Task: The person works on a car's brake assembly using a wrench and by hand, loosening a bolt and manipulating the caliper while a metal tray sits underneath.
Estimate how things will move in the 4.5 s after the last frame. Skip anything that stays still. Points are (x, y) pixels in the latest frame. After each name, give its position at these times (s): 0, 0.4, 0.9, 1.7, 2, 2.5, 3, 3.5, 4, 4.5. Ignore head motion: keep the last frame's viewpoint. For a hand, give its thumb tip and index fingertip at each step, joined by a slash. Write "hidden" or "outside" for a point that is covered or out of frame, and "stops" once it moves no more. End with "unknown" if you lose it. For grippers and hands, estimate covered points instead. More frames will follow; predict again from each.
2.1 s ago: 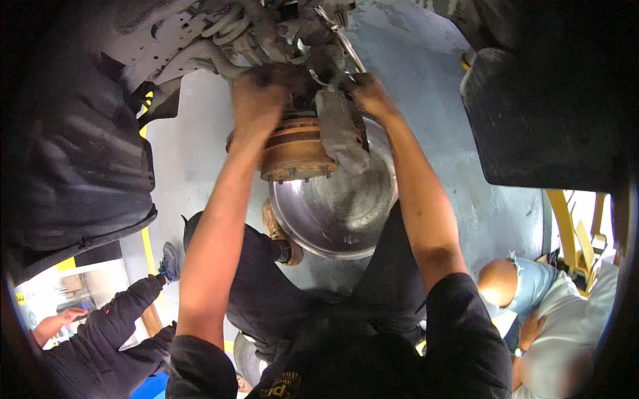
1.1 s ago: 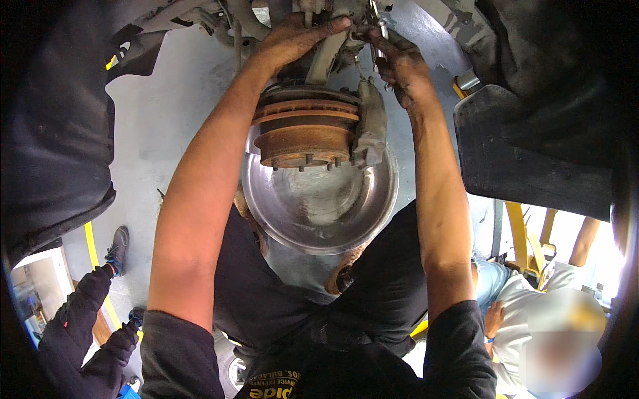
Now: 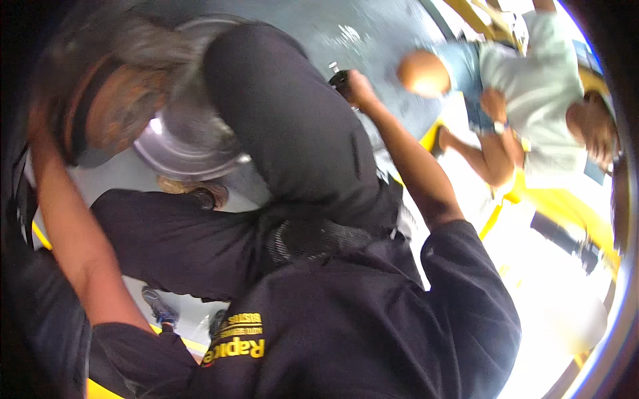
small silver wrench: (336, 74) (370, 143) (371, 164) hidden hidden hidden hidden hidden hidden hidden
silver ratcheting combination wrench: hidden (402, 151) (402, 151) (477, 22) hidden hidden hidden hidden hidden hidden
left hand: (80, 45)/(83, 36) (105, 41)/(98, 38) unknown
right hand: (339, 90)/(339, 90) (368, 147)/(368, 147) (391, 154)/(392, 158) (447, 11)/outside unknown

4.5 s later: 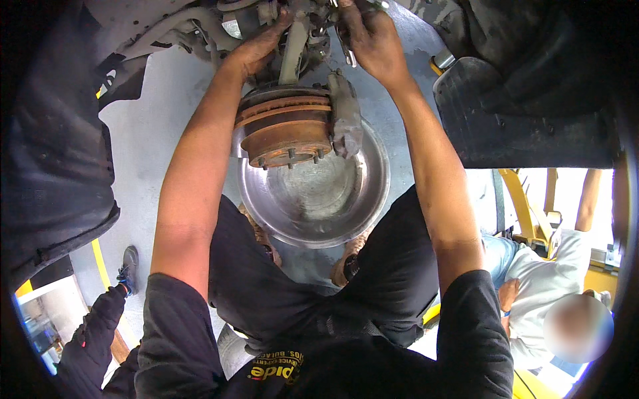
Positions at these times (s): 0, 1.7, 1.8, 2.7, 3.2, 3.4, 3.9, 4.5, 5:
silver ratcheting combination wrench: (357, 8) (353, 40) (344, 20) (349, 23) (328, 3) (329, 9) (352, 13) (327, 53) (331, 10)
left hand: (289, 8)/(294, 20) (312, 35)/(304, 36) (311, 37)/(293, 34) (252, 11)/(273, 13) (282, 25)/(287, 28) (280, 23)/(285, 24) (273, 19)/(285, 19) (275, 15)/(284, 15) (273, 18)/(280, 19)
right hand: (342, 4)/(346, 20) (343, 37)/(344, 35) (340, 21)/(342, 22) (344, 28)/(341, 22) outside (326, 6)/(327, 3) (344, 13)/(345, 14) (325, 45)/(326, 43) outside

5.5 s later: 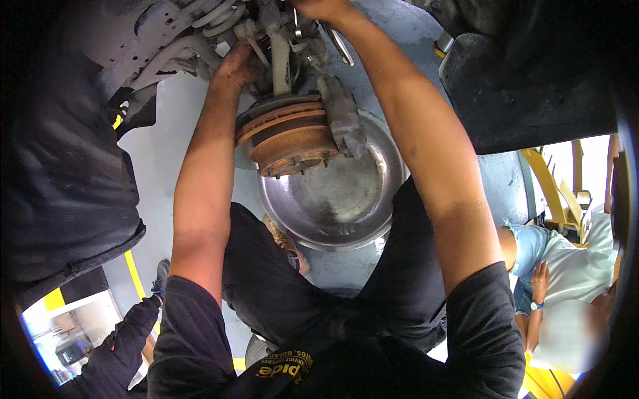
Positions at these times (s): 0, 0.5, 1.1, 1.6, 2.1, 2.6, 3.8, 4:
silver ratcheting combination wrench: (297, 17) (299, 20) (310, 33) (315, 13) (301, 12) (319, 19) (312, 60) (324, 56)
right hand: outside outside (301, 34)/(301, 29) (314, 4)/(323, 15) (299, 14)/(303, 11) (318, 14)/(322, 19) (308, 64)/(310, 57) (326, 55)/(327, 48)

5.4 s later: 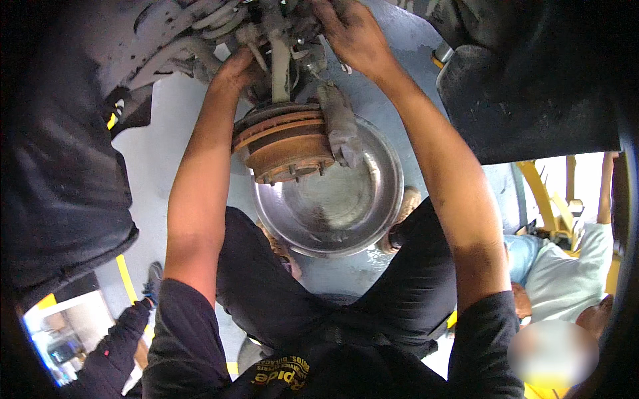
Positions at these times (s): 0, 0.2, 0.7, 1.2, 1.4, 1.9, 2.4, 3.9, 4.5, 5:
silver ratcheting combination wrench: (316, 24) (301, 19) (314, 25) (289, 20) (287, 25) (306, 33) (306, 27) (316, 64) (313, 16) (311, 22)
left hand: (263, 37)/(269, 39) (258, 37)/(268, 37) (241, 37)/(254, 37) (248, 38)/(259, 40) (257, 38)/(267, 41) (266, 40)/(273, 41) (260, 38)/(270, 38) (306, 52)/(254, 42) (320, 41)/(245, 44) (307, 45)/(248, 45)
right hand: outside/(325, 16) outside/(311, 5) outside outside/(289, 0) (285, 1)/outside (292, 2)/(302, 7) (299, 10)/(309, 15) (313, 55)/(312, 48) outside (305, 27)/(311, 29)

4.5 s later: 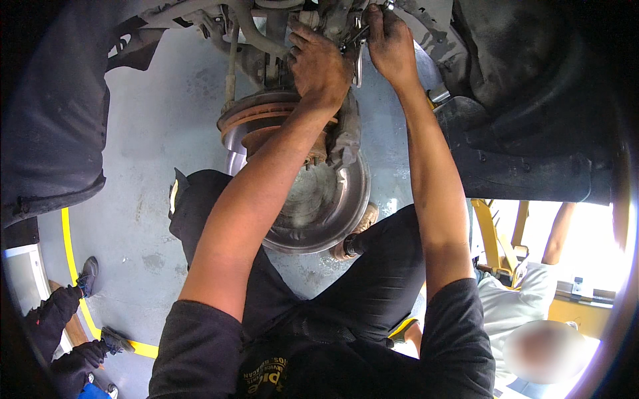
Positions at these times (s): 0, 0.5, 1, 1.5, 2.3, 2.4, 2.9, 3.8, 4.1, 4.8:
silver ratcheting combination wrench: (363, 30) (365, 35) (370, 52) (355, 74) (354, 76) (370, 57) (370, 29) (372, 34) (360, 27) (360, 57)
left hand: (356, 52)/(291, 26) (341, 50)/(291, 28) (338, 54)/(291, 26) (325, 53)/(294, 29) (331, 55)/(294, 29) (341, 56)/(293, 28) (355, 54)/(291, 27) (354, 56)/(290, 29) (356, 54)/(291, 28) (345, 56)/(289, 26)
right hand: (374, 9)/(373, 18) (360, 37)/(361, 41) (371, 48)/(368, 46) (356, 69)/(357, 66) (359, 75)/(360, 72) (372, 61)/(373, 55) (373, 9)/(371, 24) (377, 23)/(375, 30) outside/(364, 15) (351, 57)/(354, 48)

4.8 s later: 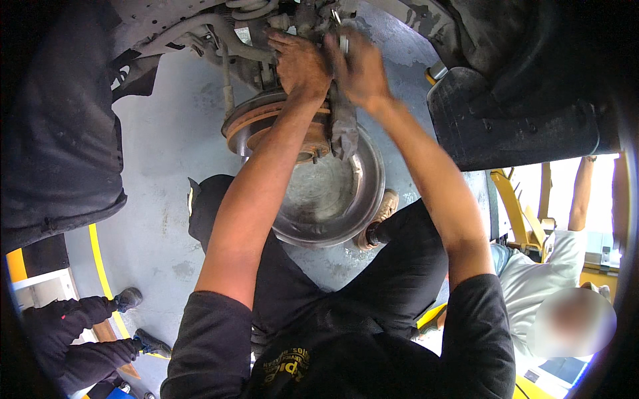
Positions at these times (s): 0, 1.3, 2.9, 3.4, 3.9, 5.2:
silver ratcheting combination wrench: (337, 46) (345, 44) (347, 25) (321, 23) (333, 50) (333, 59)
left hand: (328, 48)/(268, 32) (331, 46)/(267, 30) (320, 54)/(271, 21) outside/(287, 9) outside/(292, 11) (290, 17)/(292, 31)
right hand: (328, 48)/(329, 39) (342, 43)/(344, 42) (355, 8)/(355, 19) outside (328, 51)/(333, 46) (335, 72)/(334, 68)

